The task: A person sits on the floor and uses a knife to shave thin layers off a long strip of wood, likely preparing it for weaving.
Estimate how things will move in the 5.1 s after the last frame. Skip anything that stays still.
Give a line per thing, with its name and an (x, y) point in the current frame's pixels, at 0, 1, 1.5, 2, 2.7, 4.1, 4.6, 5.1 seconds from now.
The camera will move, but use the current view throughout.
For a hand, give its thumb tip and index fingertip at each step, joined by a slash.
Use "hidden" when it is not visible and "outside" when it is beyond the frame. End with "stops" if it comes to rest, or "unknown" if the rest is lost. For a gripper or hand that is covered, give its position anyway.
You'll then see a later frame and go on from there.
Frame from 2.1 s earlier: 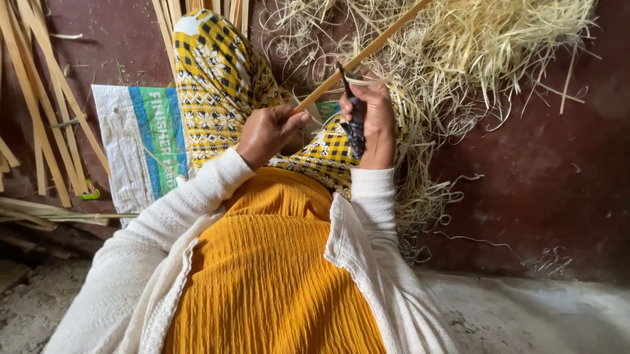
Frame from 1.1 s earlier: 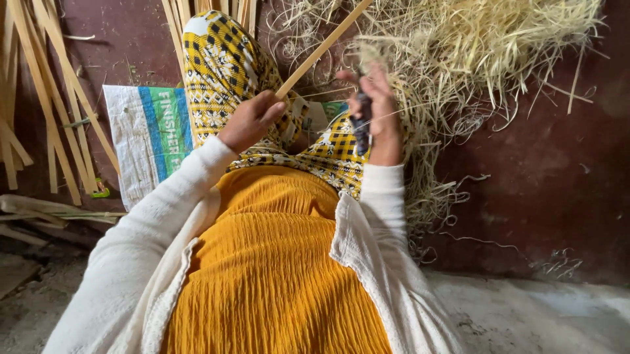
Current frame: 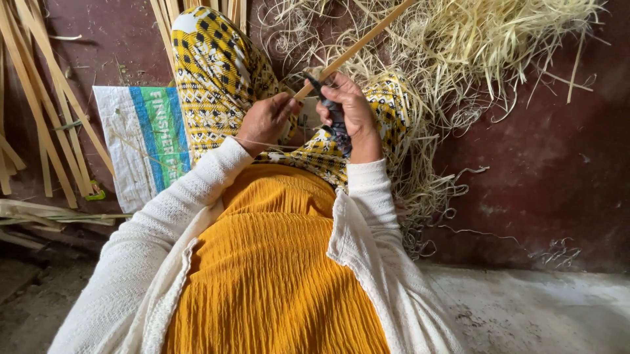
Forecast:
long thin wooden strip: (340, 61) (308, 96) (283, 115) (270, 121) (341, 54) (334, 62) (339, 57) (336, 61)
knife with dark wrapped handle: (334, 115) (356, 103) (371, 94) (405, 86) (344, 121) (324, 128) (322, 124) (328, 124)
left hand: (294, 101)/(295, 109) (262, 137)/(267, 146) (246, 147)/(250, 157) (221, 156)/(227, 155) (302, 97)/(305, 104) (313, 95)/(296, 112) stops
right hand: (322, 85)/(320, 77) (352, 75)/(347, 59) (369, 67)/(364, 47) (414, 55)/(408, 44) (338, 94)/(342, 59) (314, 95)/(315, 78) (312, 93)/(312, 78) (318, 93)/(317, 74)

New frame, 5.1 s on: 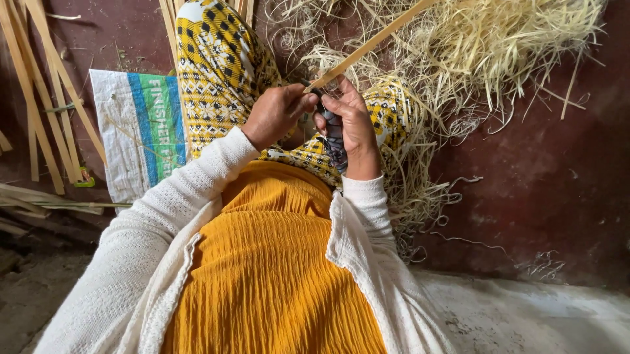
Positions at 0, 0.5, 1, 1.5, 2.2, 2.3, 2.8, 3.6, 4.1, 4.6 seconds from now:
long thin wooden strip: (345, 65) (334, 76) (330, 86) (312, 100) (283, 121) (281, 126) (265, 94) (336, 81) (331, 90) (316, 103)
knife with dark wrapped handle: (333, 126) (334, 126) (342, 123) (347, 120) (368, 104) (371, 100) (443, 94) (328, 129) (343, 124) (353, 118)
left hand: (316, 97)/(301, 109) (312, 98)/(289, 118) (307, 107)/(287, 129) (291, 120)/(273, 141) (265, 136)/(246, 155) (264, 139)/(245, 161) (227, 132)/(225, 138) (305, 105)/(299, 108) (298, 114)/(287, 127) (283, 127)/(275, 139)
right hand: (325, 95)/(324, 76) (326, 97)/(323, 85) (335, 96)/(335, 85) (339, 88)/(344, 83) (366, 71)/(379, 71) (367, 72)/(380, 72) (462, 64)/(473, 48) (320, 106)/(321, 95) (336, 97)/(337, 87) (349, 91)/(351, 82)

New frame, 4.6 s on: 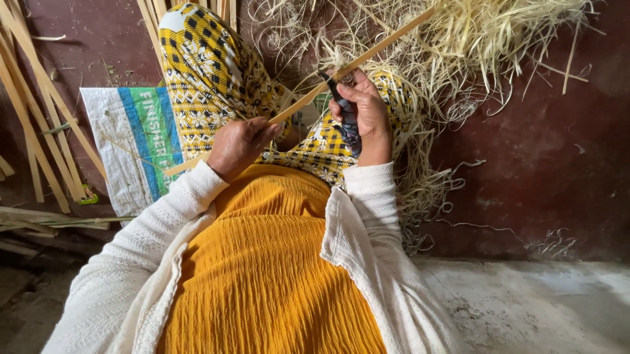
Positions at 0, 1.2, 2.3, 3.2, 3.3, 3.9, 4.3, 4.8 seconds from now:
long thin wooden strip: (306, 99) (272, 83) (336, 55) (330, 70) (328, 69) (298, 88) (283, 104) (258, 97)
knife with dark wrapped handle: (345, 111) (419, 82) (323, 120) (354, 95) (353, 94) (367, 70) (382, 65) (423, 65)
left hand: (275, 126)/(268, 140) (235, 134)/(234, 138) (306, 93)/(302, 105) (298, 113)/(295, 123) (296, 117)/(294, 127) (260, 136)/(258, 147) (245, 148)/(242, 160) (225, 142)/(228, 147)
right hand: (339, 84)/(340, 75) (429, 47)/(435, 25) (313, 91)/(314, 82) (347, 65)/(347, 55) (347, 64)/(350, 55) (366, 41)/(366, 31) (383, 34)/(380, 16) (440, 29)/(441, 13)

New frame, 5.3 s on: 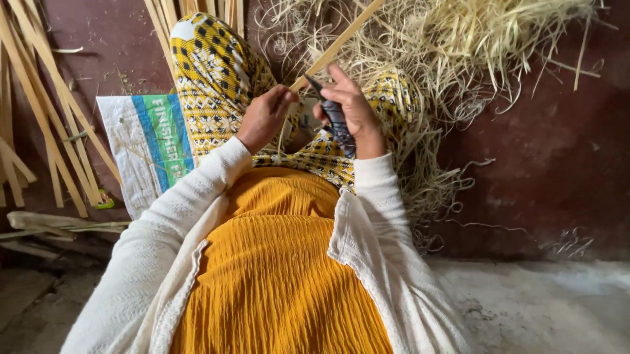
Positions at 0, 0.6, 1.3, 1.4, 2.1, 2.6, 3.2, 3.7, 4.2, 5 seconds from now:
long thin wooden strip: (323, 62) (334, 59) (328, 70) (325, 73) (293, 107) (278, 94) (315, 62) (315, 70) (312, 80) (290, 101)
knife with dark wrapped handle: (334, 113) (327, 113) (339, 105) (340, 105) (356, 89) (398, 73) (317, 115) (331, 104) (353, 82) (379, 56)
left hand: (291, 97)/(296, 100) (300, 94)/(301, 89) (288, 118)/(292, 117) (284, 121)/(288, 121) (250, 154)/(255, 153) (238, 148)/(244, 149) (287, 101)/(288, 100) (283, 111)/(290, 115) (278, 129)/(283, 132) (248, 153)/(254, 152)
right hand: (324, 92)/(323, 58) (313, 92)/(317, 83) (330, 83)/(325, 69) (331, 82)/(325, 67) (350, 66)/(347, 54) (394, 43)/(395, 18) (308, 97)/(303, 81) (319, 82)/(321, 71) (346, 56)/(342, 41) (376, 25)/(369, 8)

